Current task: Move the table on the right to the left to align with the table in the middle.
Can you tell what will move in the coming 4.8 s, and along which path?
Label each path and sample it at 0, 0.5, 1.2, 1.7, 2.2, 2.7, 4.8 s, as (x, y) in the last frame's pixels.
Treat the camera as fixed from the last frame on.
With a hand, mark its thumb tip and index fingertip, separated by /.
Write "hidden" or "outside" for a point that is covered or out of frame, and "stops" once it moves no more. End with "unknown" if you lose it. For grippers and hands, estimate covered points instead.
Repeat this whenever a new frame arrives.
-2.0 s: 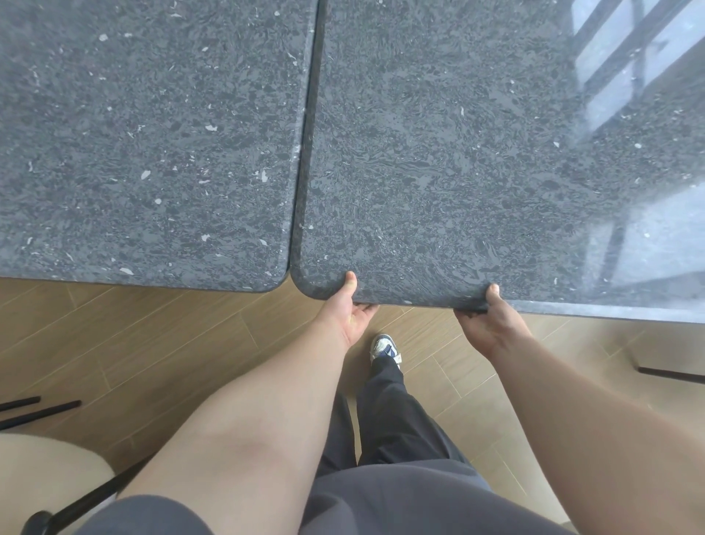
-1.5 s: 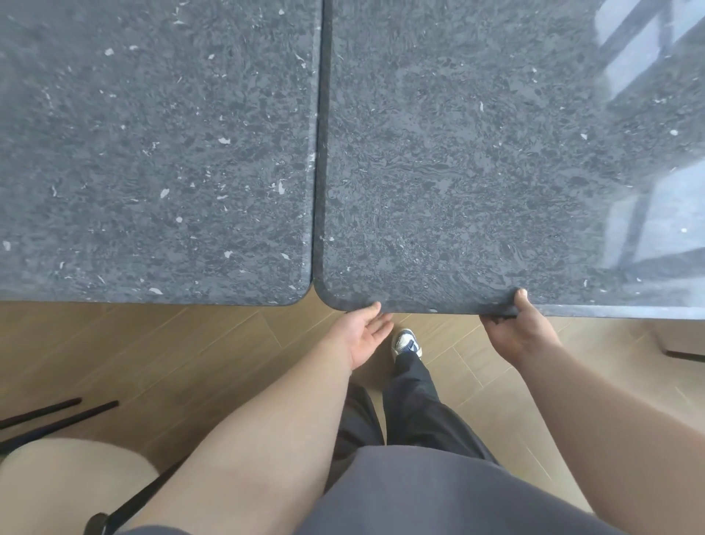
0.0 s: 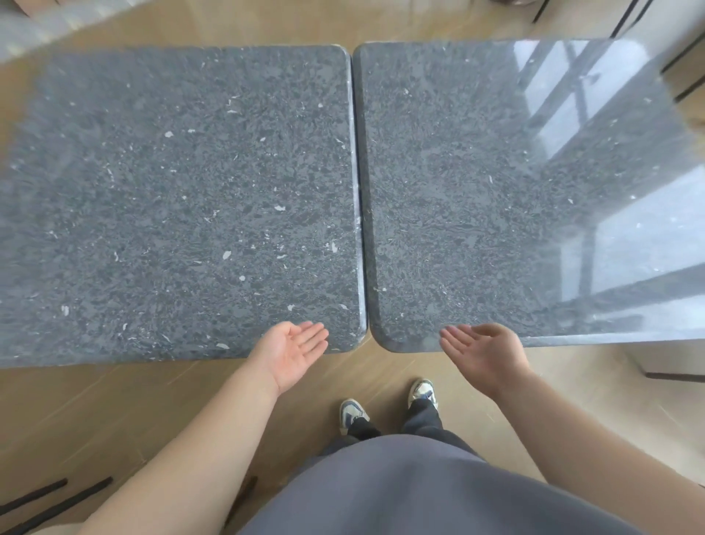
left hand: (301, 337)/(314, 329) (286, 269)/(297, 255) (543, 237)/(572, 224) outside outside outside unknown
right hand: (468, 334)/(456, 331) (471, 264)/(459, 239) outside outside outside outside unknown

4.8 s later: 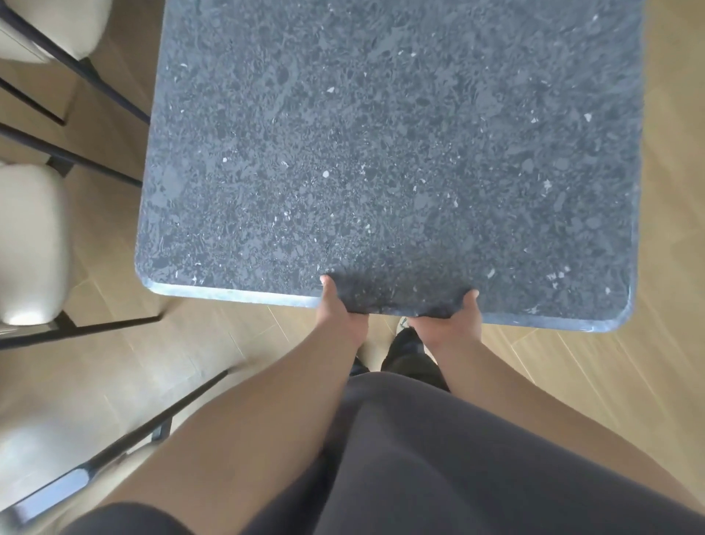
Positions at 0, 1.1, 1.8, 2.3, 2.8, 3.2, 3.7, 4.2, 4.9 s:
dark grey speckled square table: hidden hidden (393, 93) (379, 88) stops

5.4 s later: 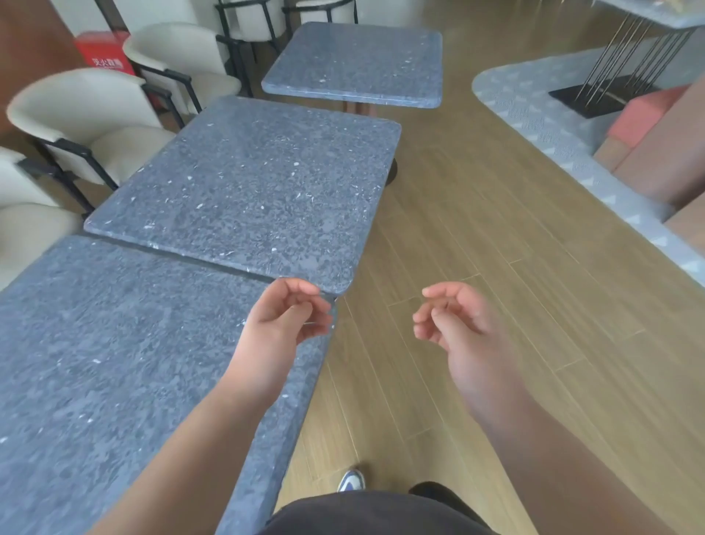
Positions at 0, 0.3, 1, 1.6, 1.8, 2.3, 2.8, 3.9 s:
left hand: (303, 307)/(317, 295) (365, 218)/(379, 208) (453, 89)/(462, 81) (452, 26)/(459, 19) (464, 21)/(471, 14) outside outside outside
right hand: (435, 311)/(424, 298) (477, 221)/(467, 207) (519, 84)/(513, 72) (501, 28)/(496, 20) (517, 28)/(512, 21) outside outside outside

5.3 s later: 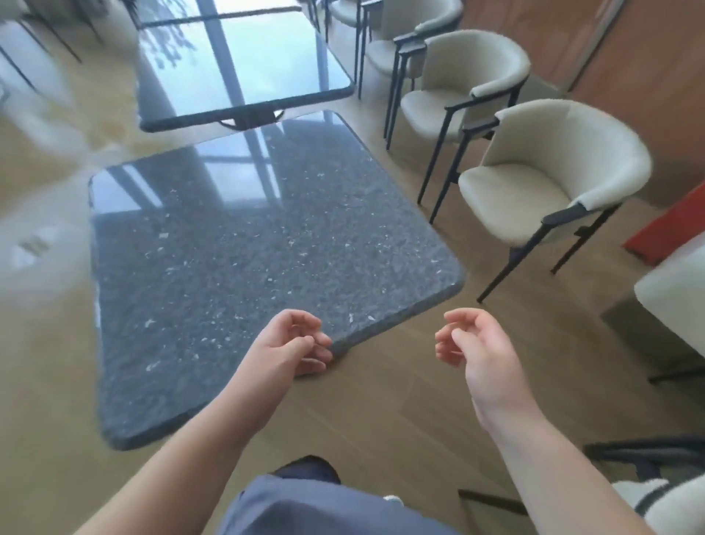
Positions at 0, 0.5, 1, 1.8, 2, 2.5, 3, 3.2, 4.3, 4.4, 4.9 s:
dark grey speckled square table: (253, 248) (253, 248) (253, 248) (284, 231) (281, 239) (279, 264) (282, 267) (279, 262) (265, 234) (265, 233) (257, 217)
left hand: (306, 344)/(318, 329) (268, 340)/(277, 327) (296, 353)/(307, 372) (267, 351)/(278, 356) (261, 354)/(271, 357) (242, 364)/(261, 380) (241, 363)/(257, 385) (240, 356)/(256, 378) (234, 327)/(248, 346) (234, 324)/(249, 344) (267, 310)/(264, 319)
right hand: (456, 335)/(444, 323) (367, 319)/(356, 310) (363, 326)/(366, 337) (371, 298)/(367, 318) (368, 300)/(363, 313) (377, 302)/(381, 322) (374, 299)/(378, 320) (372, 293)/(376, 314) (358, 270)/(364, 290) (359, 269)/(364, 291) (359, 276)/(362, 289)

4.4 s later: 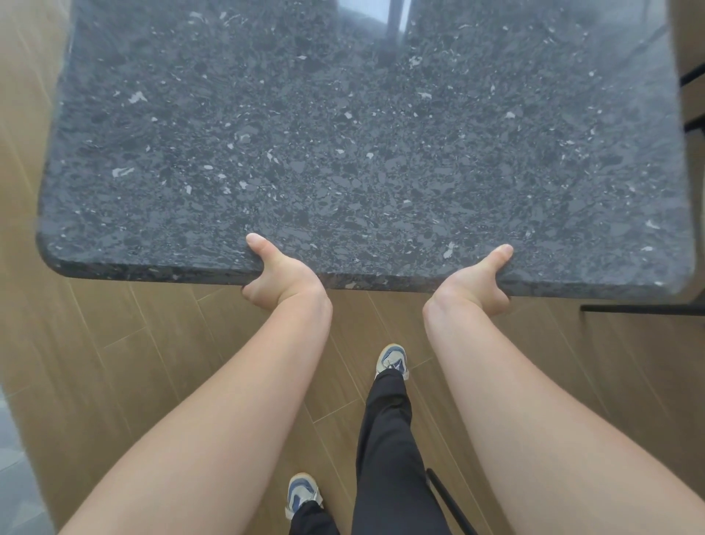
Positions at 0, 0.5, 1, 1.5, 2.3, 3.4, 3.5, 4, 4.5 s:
dark grey speckled square table: (369, 77) (368, 41) stops
left hand: (251, 233)/(267, 267) (307, 257)/(300, 258) (422, 146)/(477, 100) unknown
right hand: (505, 241)/(482, 273) (511, 271)/(490, 284) outside unknown

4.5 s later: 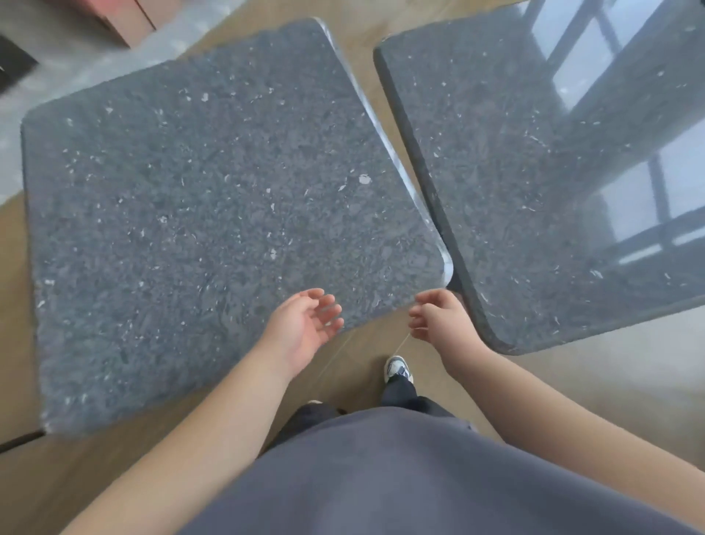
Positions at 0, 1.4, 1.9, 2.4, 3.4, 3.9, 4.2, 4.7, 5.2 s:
dark grey speckled square table: (215, 215) (225, 227) (230, 226) (228, 230) (223, 230) (219, 227) (213, 220) (244, 218) (244, 218)
left hand: (319, 308)/(325, 297) (304, 309)/(323, 313) (298, 322)/(314, 328) (289, 338)/(306, 344) (287, 359)/(301, 363) (286, 361)/(301, 363) (270, 390)/(288, 389) (116, 464)/(126, 449) (34, 415)/(49, 401)
right hand: (425, 314)/(416, 302) (409, 272)/(406, 284) (405, 292)/(401, 301) (398, 313)/(394, 319) (400, 337)/(394, 344) (400, 338)/(393, 344) (377, 366)/(380, 360) (278, 400)/(279, 385) (203, 349)/(202, 342)

